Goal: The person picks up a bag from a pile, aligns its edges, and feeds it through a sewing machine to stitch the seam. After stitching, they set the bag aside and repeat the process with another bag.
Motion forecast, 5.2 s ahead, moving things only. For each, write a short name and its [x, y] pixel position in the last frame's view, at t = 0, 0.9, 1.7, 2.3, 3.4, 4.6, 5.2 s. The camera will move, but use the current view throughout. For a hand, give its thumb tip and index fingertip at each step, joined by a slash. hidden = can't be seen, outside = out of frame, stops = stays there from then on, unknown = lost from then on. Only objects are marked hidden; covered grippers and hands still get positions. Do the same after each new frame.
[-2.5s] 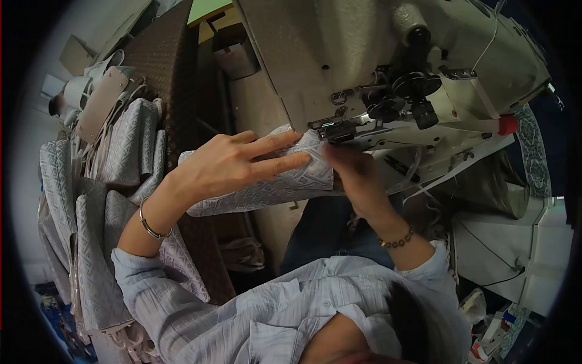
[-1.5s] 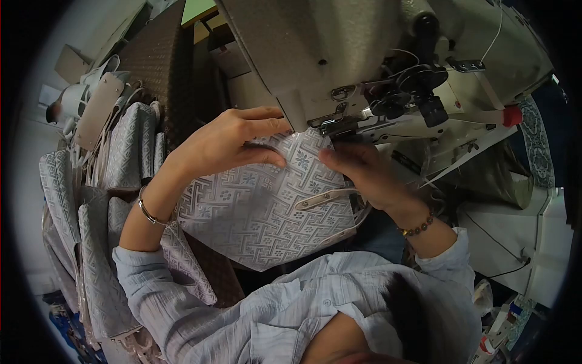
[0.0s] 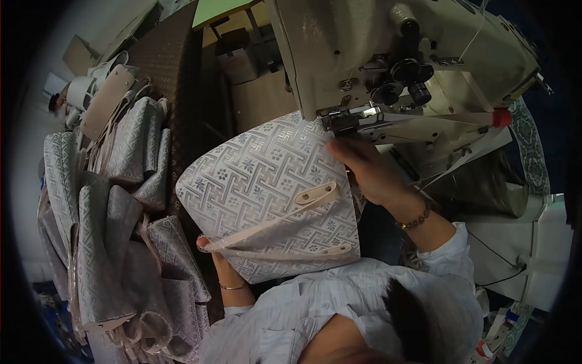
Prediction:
silver patterned tote bag: [268, 196] [272, 190] [264, 161] [259, 147] [279, 159] [267, 171] [268, 178]
left hand: [195, 245]/[214, 201] [182, 203]/[191, 187] [174, 148]/[198, 132] [172, 145]/[207, 129] [282, 171]/[318, 151] [278, 156]/[309, 133] [279, 162]/[308, 138]
right hand: [332, 143]/[317, 149] [331, 153]/[321, 153] [333, 155]/[323, 150] [336, 172]/[326, 158] [338, 161]/[338, 144] unknown

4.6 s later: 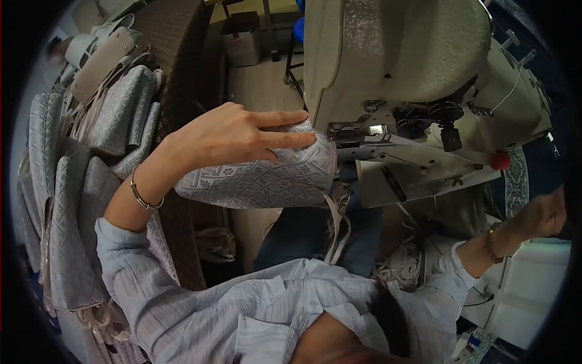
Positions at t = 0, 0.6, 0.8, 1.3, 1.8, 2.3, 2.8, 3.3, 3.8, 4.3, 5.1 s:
silver patterned tote bag: [259, 173] [259, 180] [258, 180] [259, 185] [259, 183] [264, 185] [262, 191] [257, 193] [255, 193] [252, 192] [220, 263]
black thread snips: [394, 184] [394, 184] [394, 184] [394, 184] [394, 184] [394, 184] [385, 186] [340, 168] [338, 171] [333, 170] [275, 186]
left hand: [273, 158]/[312, 141] [274, 164]/[309, 145] [272, 164]/[309, 145] [270, 166]/[310, 144] [275, 166]/[313, 144] [302, 182]/[293, 131] [326, 183]/[299, 131] [316, 190]/[292, 145] [313, 192]/[292, 148] [310, 191]/[291, 147] [227, 243]/[227, 219]
right hand: [563, 173]/[564, 160] [533, 199]/[549, 175] unknown

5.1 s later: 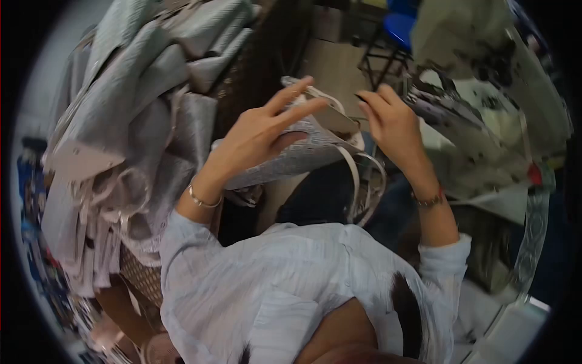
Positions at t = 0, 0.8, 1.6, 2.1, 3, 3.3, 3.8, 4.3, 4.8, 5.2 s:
silver patterned tote bag: [286, 150] [72, 328] hidden hidden hidden hidden hidden hidden hidden hidden
black thread snips: [366, 102] [393, 125] [458, 113] [457, 124] [463, 140] [468, 143] [489, 137] [491, 137] [473, 144] [453, 112]
metal binding guide attachment: hidden hidden [429, 95] [433, 121] [428, 130] [427, 131] [427, 130] [429, 131] [432, 134] [426, 98]
left hand: [300, 136]/[321, 103] [70, 310]/[82, 317] [399, 108]/[398, 97] [420, 130]/[424, 122] [418, 138]/[424, 121] [423, 129]/[422, 109] [419, 125]/[415, 114] [420, 134]/[420, 117] [410, 116]/[407, 108] [379, 51]/[395, 73]
right hand: [365, 106]/[363, 93] [387, 114]/[382, 93] [444, 113]/[451, 101] [433, 130]/[442, 115] [437, 138]/[443, 120] [441, 143]/[446, 124] [477, 126]/[479, 120] [478, 125]/[482, 113] [445, 142]/[453, 120] [432, 106]/[441, 93]

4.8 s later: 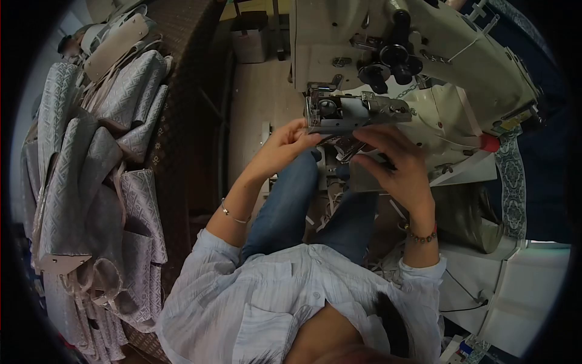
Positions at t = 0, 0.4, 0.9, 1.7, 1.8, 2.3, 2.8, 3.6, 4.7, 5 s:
silver patterned tote bag: [56, 107] [56, 107] [56, 107] [48, 116] [50, 110] [44, 121] [106, 79] [223, 229] [214, 228] [229, 230]
black thread snips: [384, 160] [356, 130] [347, 168] [365, 152] [364, 154] [363, 152] [366, 152] [371, 155] stops
metal binding guide attachment: [353, 146] [332, 108] [338, 109] stops
left hand: [319, 139]/[318, 128] [267, 85]/[287, 103] [247, 136]/[262, 146] [68, 103]/[53, 126] [69, 101]/[47, 126] [45, 103]/[38, 99] [72, 132]/[71, 112] [153, 260]/[160, 267] [229, 169]/[214, 174] [254, 165]/[239, 182]
right hand: [359, 159]/[360, 134] [336, 124]/[341, 107] [339, 164]/[338, 155] [361, 157]/[361, 146] [361, 158]/[361, 148] [362, 157]/[362, 151] [364, 159]/[364, 150] [259, 180]/[260, 152] [225, 195]/[232, 181] [246, 201]/[253, 190]

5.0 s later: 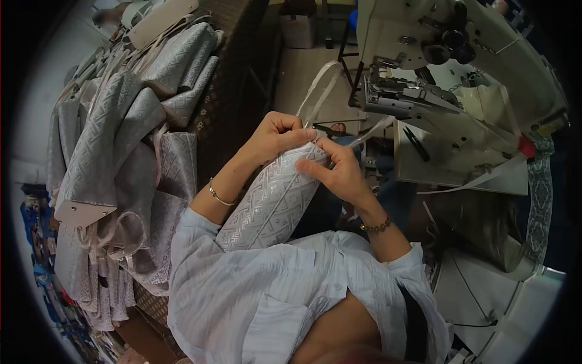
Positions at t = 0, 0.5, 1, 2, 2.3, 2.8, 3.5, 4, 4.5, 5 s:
silver patterned tote bag: [273, 196] [295, 178] [290, 177] [313, 131] [308, 115] [315, 89] [319, 74] [322, 77] [322, 87] [346, 108]
left hand: [311, 131]/[293, 146] [356, 114]/[355, 90] [321, 60]/[343, 73] [361, 68]/[364, 74] [370, 70]/[381, 66] [372, 64]/[386, 60] [366, 32]/[376, 24] [370, 36]/[379, 26] [366, 49]/[376, 40] [361, 211]/[382, 182]
right hand: [299, 164]/[306, 156] [338, 141]/[340, 160] [335, 147]/[339, 165] [370, 107]/[371, 105] [379, 103]/[378, 106] [369, 104]/[354, 113] [370, 97]/[356, 114] [366, 101]/[352, 110] [368, 100]/[356, 98] [421, 155]/[427, 148]

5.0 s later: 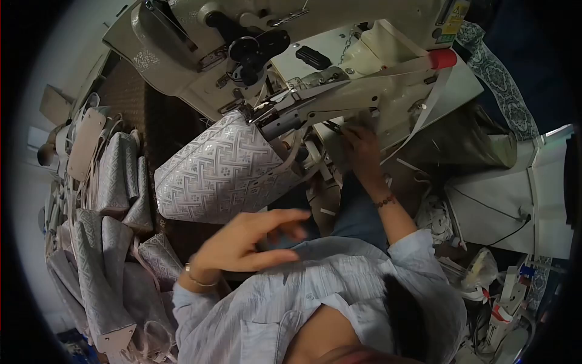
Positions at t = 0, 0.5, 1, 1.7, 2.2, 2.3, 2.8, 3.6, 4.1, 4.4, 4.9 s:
silver patterned tote bag: [223, 171] [225, 178] [211, 177] [225, 190] [232, 196] [231, 197] [234, 193] [220, 173] [211, 160] [208, 160] [209, 173]
black thread snips: [340, 132] [364, 138] [357, 135] stops
left hand: [288, 246]/[295, 208] [318, 242]/[327, 212] [246, 281]/[249, 267] [179, 243]/[187, 203] [167, 234]/[186, 207] [163, 229]/[180, 205] [156, 209]/[170, 193] [137, 172]/[156, 154] [137, 164]/[166, 145] [137, 173]/[165, 153] [140, 198]/[138, 162]
right hand: [346, 138]/[347, 129] [363, 141]/[365, 135] [274, 146]/[272, 146] [257, 144]/[253, 150] [259, 144]/[258, 146] [258, 141]/[256, 146] [257, 144]/[256, 144] [259, 144]/[258, 143] [256, 150]/[253, 138] [262, 164]/[261, 165] [249, 137]/[242, 149]

